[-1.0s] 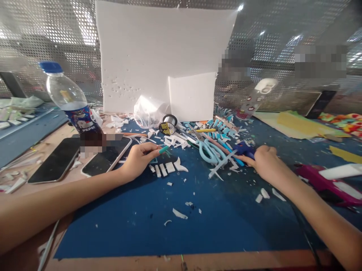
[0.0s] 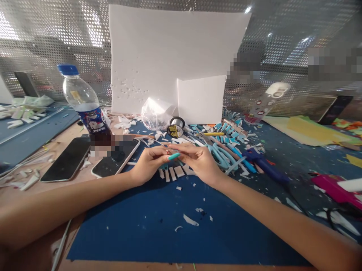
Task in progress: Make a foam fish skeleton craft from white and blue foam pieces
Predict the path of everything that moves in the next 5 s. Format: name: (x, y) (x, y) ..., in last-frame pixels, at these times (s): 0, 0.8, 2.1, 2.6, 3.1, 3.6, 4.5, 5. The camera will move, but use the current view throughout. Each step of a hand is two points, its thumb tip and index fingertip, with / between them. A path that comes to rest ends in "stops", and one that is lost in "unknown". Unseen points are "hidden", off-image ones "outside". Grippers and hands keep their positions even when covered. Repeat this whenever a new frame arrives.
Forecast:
white and blue foam fish skeleton: (176, 172) (176, 172) (176, 172) (176, 172) (172, 142) (179, 171) (180, 180) (179, 181)
left hand: (176, 154)/(176, 160) (175, 156)/(175, 163) (180, 168)/(176, 177) (169, 150)/(173, 156) (169, 128)/(172, 135) (185, 162)/(183, 171) (184, 174)/(177, 184) (184, 174)/(177, 185)
right hand: (175, 155)/(168, 144) (186, 143)/(182, 144) (185, 155)/(185, 153) (189, 140)/(192, 137) (189, 107)/(189, 104) (189, 146)/(190, 142) (184, 161)/(185, 154) (183, 163)/(180, 157)

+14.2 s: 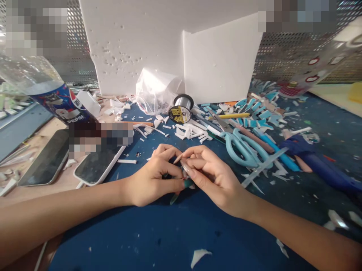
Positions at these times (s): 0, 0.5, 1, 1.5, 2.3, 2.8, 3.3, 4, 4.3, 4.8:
right hand: (188, 167)/(181, 165) (189, 168)/(183, 166) (188, 167)/(182, 164) (188, 167)/(182, 166) (188, 168)/(183, 176) (188, 168)/(184, 178) (189, 168)/(184, 178) (188, 168)/(183, 177) (189, 168)/(184, 179) (188, 168)/(184, 175)

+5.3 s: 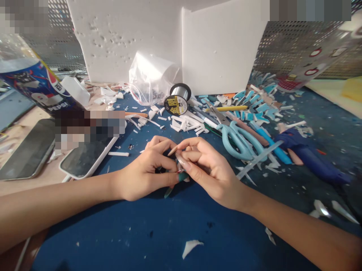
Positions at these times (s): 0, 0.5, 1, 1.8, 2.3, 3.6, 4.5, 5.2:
right hand: (184, 160)/(180, 172) (183, 161)/(179, 169) (184, 160)/(181, 168) (184, 160)/(180, 168) (184, 161)/(180, 164) stops

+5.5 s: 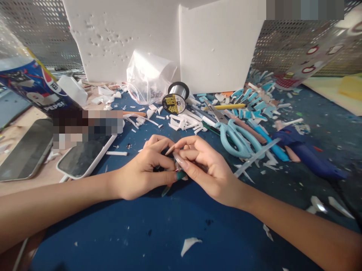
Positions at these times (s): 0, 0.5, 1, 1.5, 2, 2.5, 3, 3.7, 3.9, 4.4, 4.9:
right hand: (181, 159)/(178, 160) (181, 159)/(178, 161) (182, 159)/(177, 153) (181, 161)/(176, 154) (181, 160)/(176, 152) (181, 159)/(176, 152) (181, 159)/(177, 156) (182, 159)/(177, 163) (181, 157)/(174, 160) (181, 157)/(167, 142) (181, 158)/(168, 150)

